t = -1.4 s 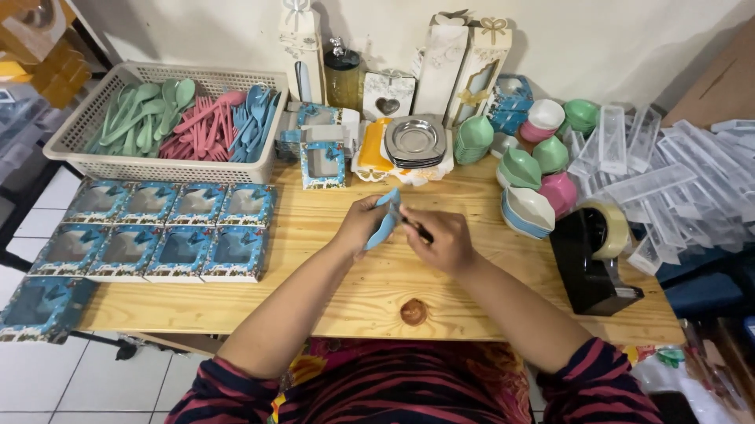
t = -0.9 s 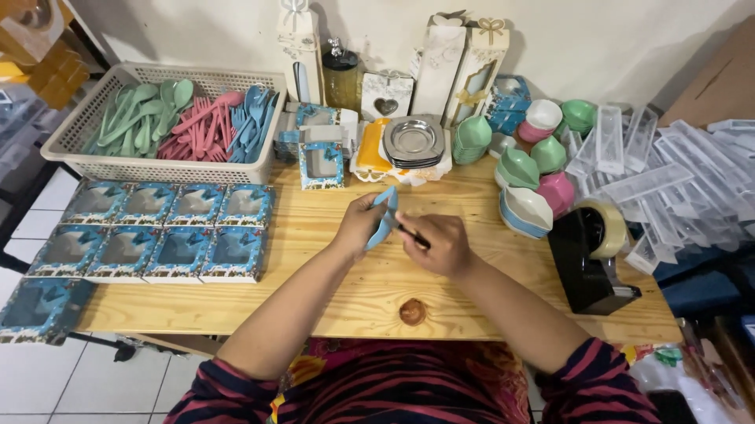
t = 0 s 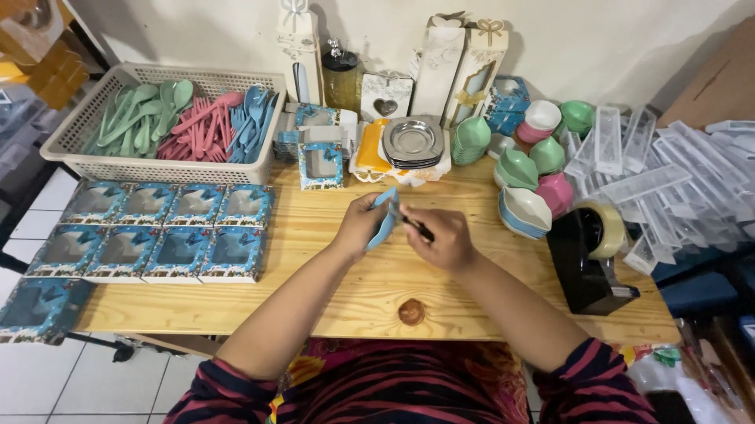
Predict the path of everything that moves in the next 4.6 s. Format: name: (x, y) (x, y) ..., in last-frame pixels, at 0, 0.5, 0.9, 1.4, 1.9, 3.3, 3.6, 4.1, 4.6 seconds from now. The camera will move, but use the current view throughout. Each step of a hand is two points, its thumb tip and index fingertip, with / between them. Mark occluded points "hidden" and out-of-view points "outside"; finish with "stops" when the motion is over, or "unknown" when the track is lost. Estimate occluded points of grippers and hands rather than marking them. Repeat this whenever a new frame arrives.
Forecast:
blue leaf-shaped plastic dish: (385, 219) (387, 221) (387, 222) (385, 221) (387, 209) (383, 206) (383, 208) (382, 204) (380, 200)
small black-handled knife: (416, 226) (424, 210) (421, 219) (421, 227) hidden (404, 223) (399, 231) (441, 179) (434, 189)
left hand: (395, 206)/(398, 205) (397, 210)/(400, 207) (398, 209)/(402, 208) (398, 209)/(404, 206) (389, 205)/(395, 190) (386, 203)/(390, 172) (387, 204)/(393, 174) (384, 201)/(386, 172) (377, 186)/(369, 172)
right hand: (407, 228)/(404, 215) (415, 212)/(411, 195) (402, 233)/(410, 185) (418, 228)/(406, 201) (388, 244)/(378, 230) (399, 231)/(397, 209) (397, 238)/(399, 222) (439, 183)/(443, 172) (427, 192)/(437, 178)

